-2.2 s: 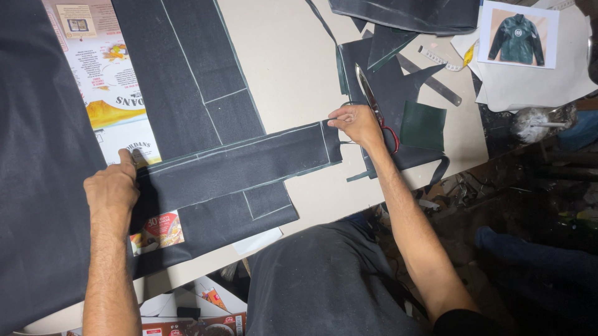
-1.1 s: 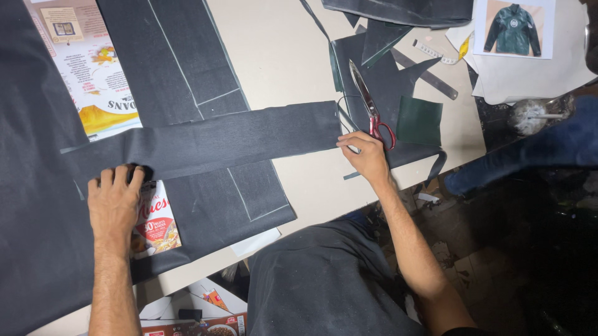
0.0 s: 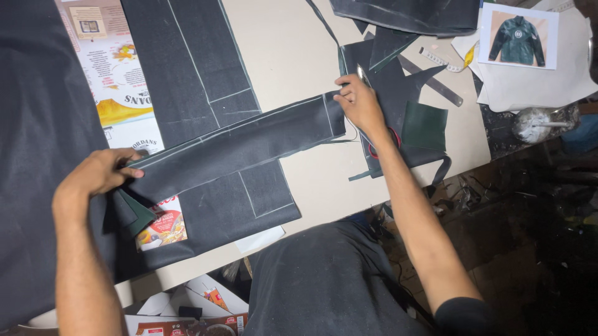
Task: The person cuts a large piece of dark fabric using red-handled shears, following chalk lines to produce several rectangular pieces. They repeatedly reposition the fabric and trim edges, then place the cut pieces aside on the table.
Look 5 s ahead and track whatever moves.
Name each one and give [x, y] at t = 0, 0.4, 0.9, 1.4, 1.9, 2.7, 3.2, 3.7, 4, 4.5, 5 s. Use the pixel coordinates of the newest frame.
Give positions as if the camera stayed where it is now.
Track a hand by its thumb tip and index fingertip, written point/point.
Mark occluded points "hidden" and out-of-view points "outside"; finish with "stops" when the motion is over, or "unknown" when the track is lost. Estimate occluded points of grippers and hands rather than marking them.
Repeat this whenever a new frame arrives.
long chalk-marked dark fabric strip: [229, 154] [194, 156] [185, 159] [191, 157] [191, 157] [191, 158] [190, 157] [188, 156] [188, 157] [188, 159] [167, 162]
red-handled shears: [381, 121] [381, 121] [375, 113] [397, 148] [355, 189] [336, 169] [334, 168] [330, 156] [330, 156] [329, 151] [375, 127]
left hand: [125, 175]/[138, 154] [123, 168]/[119, 136] [320, 145]/[323, 118] [318, 149]/[317, 138] [319, 146]/[315, 138] [307, 152]/[316, 144] [305, 152]/[316, 143] [306, 151]/[315, 143] [306, 150]/[314, 142] [309, 151]/[311, 142] [248, 123]/[243, 114]
right hand: [336, 97]/[340, 82] [363, 131]/[363, 118] [375, 143]/[385, 131] [392, 178]/[396, 179] [360, 207]/[360, 217] [335, 189]/[335, 202] [330, 187]/[333, 203] [324, 174]/[325, 187] [324, 174]/[327, 188] [321, 167]/[328, 181] [379, 154]/[384, 144]

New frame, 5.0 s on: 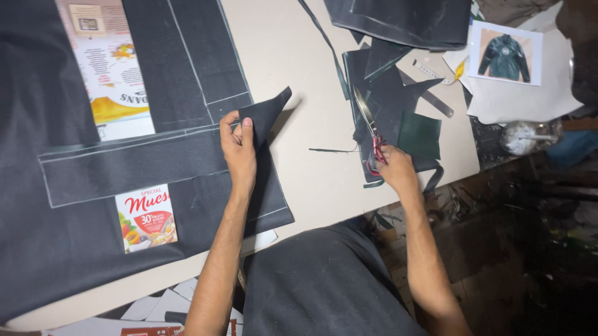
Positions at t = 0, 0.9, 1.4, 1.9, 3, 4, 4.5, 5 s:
long chalk-marked dark fabric strip: [163, 157] [238, 162] [296, 170] [308, 155] [309, 157] [307, 156] [291, 116] [277, 84]
left hand: [248, 122]/[243, 113] [183, 195]/[176, 196] [187, 149]/[155, 138] [197, 122]/[188, 130] [197, 114]/[189, 121] [192, 105]/[184, 117] outside outside
right hand: [376, 160]/[381, 149] [362, 165]/[350, 167] [425, 198]/[415, 190] [424, 190]/[428, 181] [413, 178]/[425, 166] [411, 172]/[416, 168] [395, 194]/[392, 193] [318, 181]/[322, 180]

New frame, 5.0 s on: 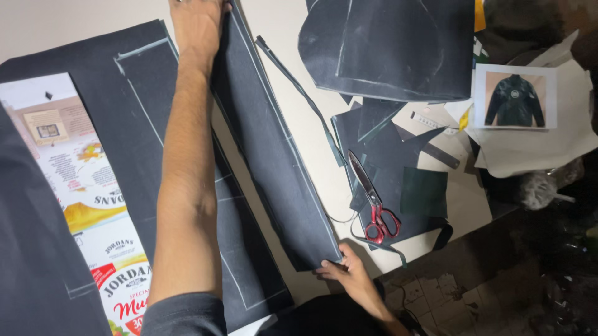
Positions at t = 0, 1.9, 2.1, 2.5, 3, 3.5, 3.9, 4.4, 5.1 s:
long chalk-marked dark fabric strip: [266, 145] hidden [268, 203] [308, 246] stops
cereal-box cardboard template: [92, 215] [92, 215] [92, 215] [92, 215] [92, 215] [201, 167] [202, 147] [229, 188] [270, 156]
right hand: [323, 261]/[327, 253] [336, 236]/[338, 224] [350, 227]/[358, 204] [378, 233]/[380, 220] [346, 260]/[343, 253] [427, 288]/[427, 281] [401, 269]/[401, 261] [329, 199]/[292, 197] [267, 104]/[265, 84]

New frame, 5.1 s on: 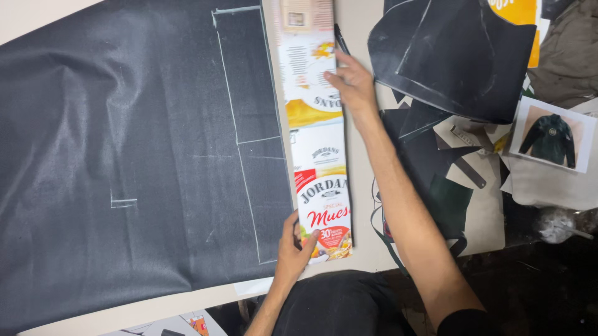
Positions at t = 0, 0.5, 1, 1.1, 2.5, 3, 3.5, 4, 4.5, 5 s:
cereal-box cardboard template: [316, 121] [315, 113] [317, 123] [316, 124] [315, 121] [322, 126] [371, 210] [185, 260] stops
left hand: [316, 233]/[300, 212] [321, 234]/[300, 208] [318, 240]/[309, 215] [321, 240]/[311, 216] [320, 236]/[311, 212] [299, 228]/[293, 211] [301, 240]/[298, 223] [309, 238]/[308, 225] [311, 238]/[310, 221] [306, 219]/[308, 205]
right hand: [325, 77]/[327, 63] [329, 86]/[335, 63] [325, 83]/[335, 64] [324, 82]/[334, 64] [324, 79]/[334, 61] [348, 117]/[354, 95] [398, 204]/[402, 191] [410, 237]/[417, 227] [403, 235]/[411, 223] [401, 229]/[408, 216]

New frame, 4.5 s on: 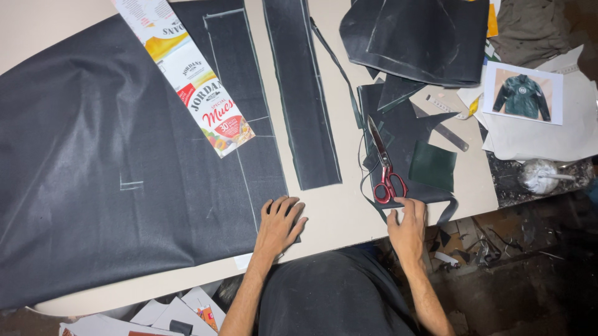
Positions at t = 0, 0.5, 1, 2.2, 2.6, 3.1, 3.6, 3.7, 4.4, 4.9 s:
left hand: [303, 220]/[300, 205] [296, 201]/[297, 187] [297, 176]/[297, 165] stops
right hand: [391, 212]/[397, 199] [389, 208]/[394, 194] [390, 207]/[397, 191] [382, 189]/[392, 175] stops

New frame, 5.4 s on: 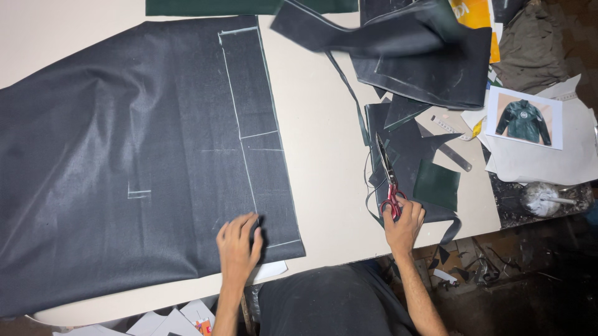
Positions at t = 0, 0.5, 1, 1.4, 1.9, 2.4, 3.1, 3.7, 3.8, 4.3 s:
left hand: [259, 231]/[256, 217] [248, 247]/[244, 235] stops

